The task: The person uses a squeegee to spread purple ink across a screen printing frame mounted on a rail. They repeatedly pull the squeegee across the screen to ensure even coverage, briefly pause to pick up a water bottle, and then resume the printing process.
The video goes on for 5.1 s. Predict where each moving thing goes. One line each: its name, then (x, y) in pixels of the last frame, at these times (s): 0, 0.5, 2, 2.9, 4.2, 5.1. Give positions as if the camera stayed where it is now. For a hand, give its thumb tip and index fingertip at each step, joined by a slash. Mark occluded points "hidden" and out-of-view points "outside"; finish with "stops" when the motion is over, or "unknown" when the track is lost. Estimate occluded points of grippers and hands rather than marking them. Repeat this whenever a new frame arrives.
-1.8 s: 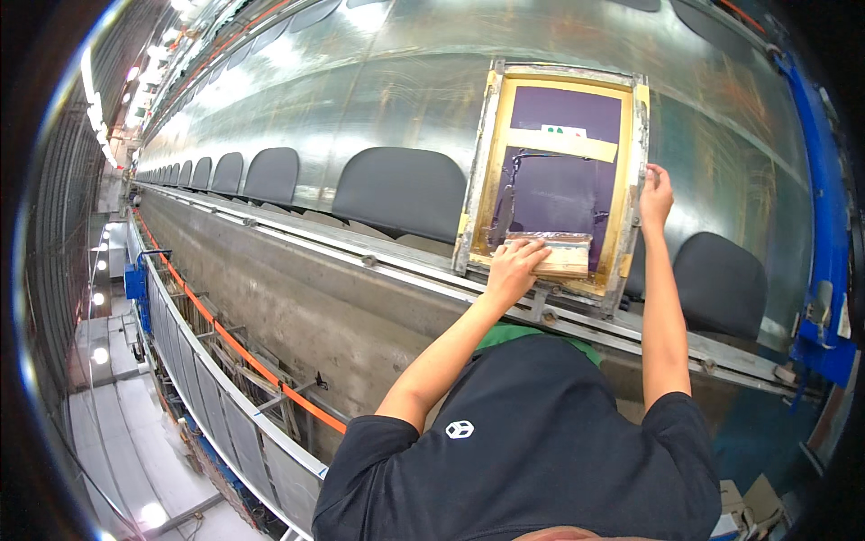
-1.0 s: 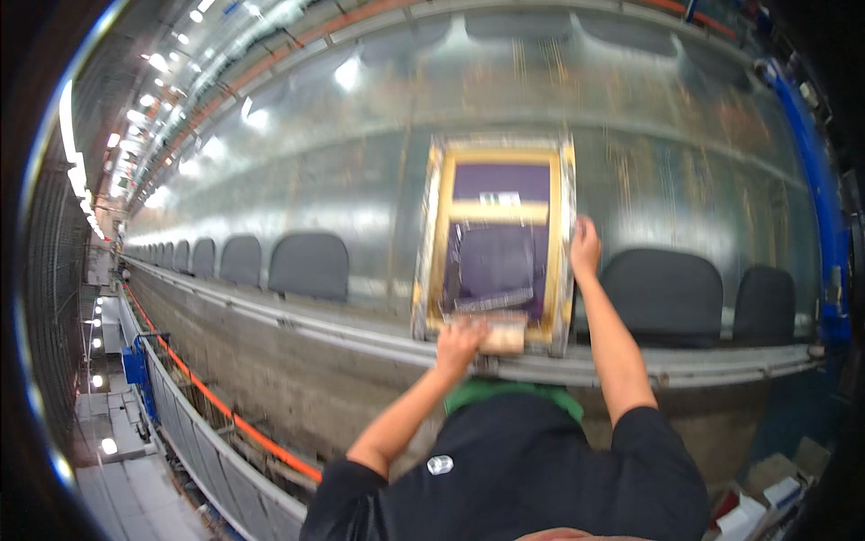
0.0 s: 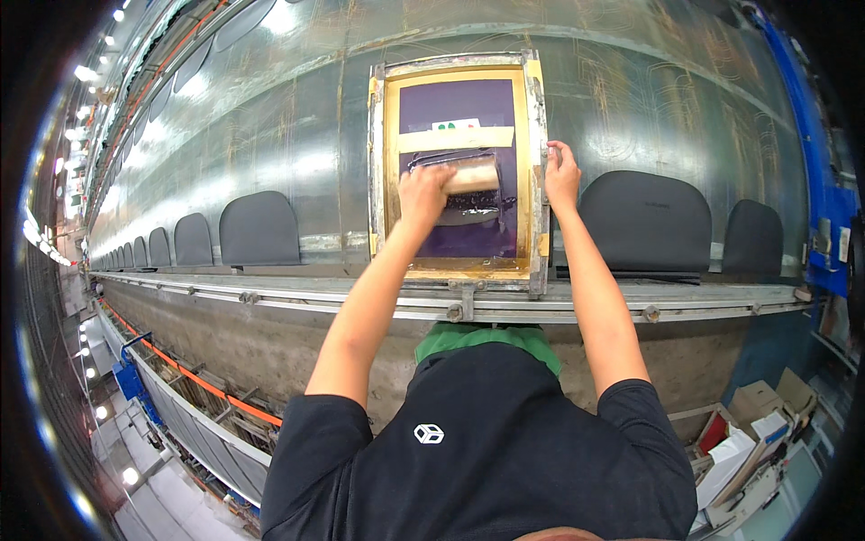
screen printing frame with purple mesh: (458, 169) (458, 169) (272, 192) (274, 186) (221, 203) (208, 211)
wooden squeegee: (458, 177) (452, 168) (271, 264) (267, 185) (234, 249) (201, 211)
left hand: (437, 184)/(455, 171) (434, 172)/(449, 161) (261, 271)/(267, 259) (258, 196)/(266, 185) (232, 263)/(229, 245) (196, 219)/(199, 210)
right hand: (551, 153)/(551, 149) (550, 143)/(548, 140) (321, 159)/(324, 154) (325, 161)/(331, 158) (255, 165)/(259, 159) (232, 190)/(235, 187)

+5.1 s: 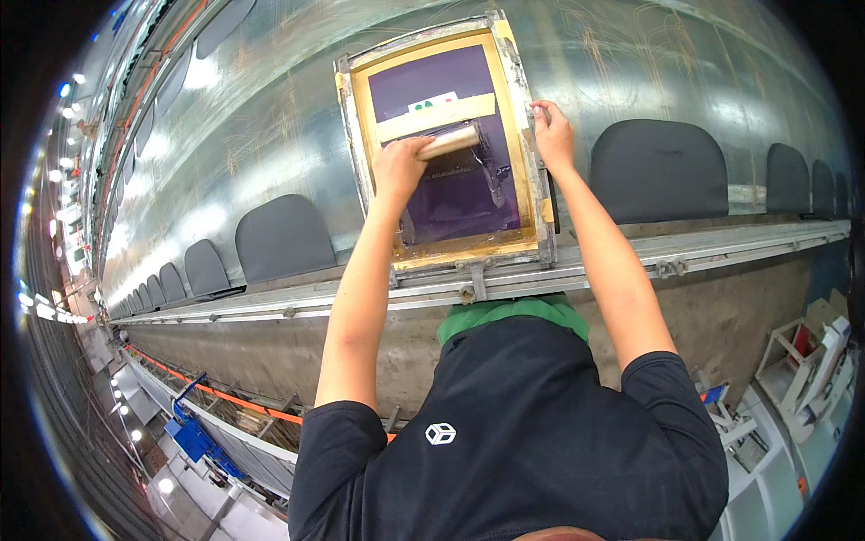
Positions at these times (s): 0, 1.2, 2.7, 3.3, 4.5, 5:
screen printing frame with purple mesh: (443, 146) (442, 138) (291, 190) (291, 189) (228, 217) (201, 230)
wooden squeegee: (439, 143) (449, 182) (284, 193) (291, 206) (254, 263) (222, 279)
left hand: (421, 161)/(432, 142) (431, 192)/(447, 176) (275, 205)/(279, 190) (279, 216)/(286, 203) (252, 280)/(247, 261) (217, 293)/(216, 282)
right hand: (538, 108)/(536, 105) (538, 103)/(537, 100) (345, 149)/(350, 146) (347, 150)/(352, 146) (255, 175)/(261, 168) (222, 205)/(223, 203)

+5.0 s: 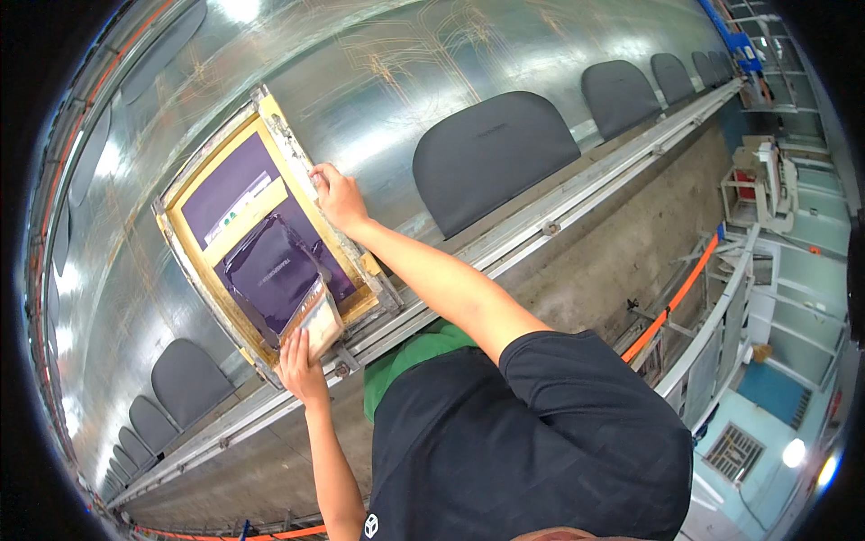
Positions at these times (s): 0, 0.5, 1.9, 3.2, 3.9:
screen printing frame with purple mesh: (264, 237) (267, 244) (271, 246) (175, 338) (175, 337)
wooden squeegee: (311, 322) (250, 259) (307, 311) (169, 342) (175, 343)
left hand: (305, 354)/(302, 331) (240, 290)/(238, 262) (299, 327)/(302, 306) (167, 359)/(165, 342) (172, 358)/(169, 342)
right hand: (317, 175)/(315, 174) (316, 181)/(314, 179) (327, 162)/(326, 158) (194, 286)/(197, 278) (196, 287)/(198, 281)

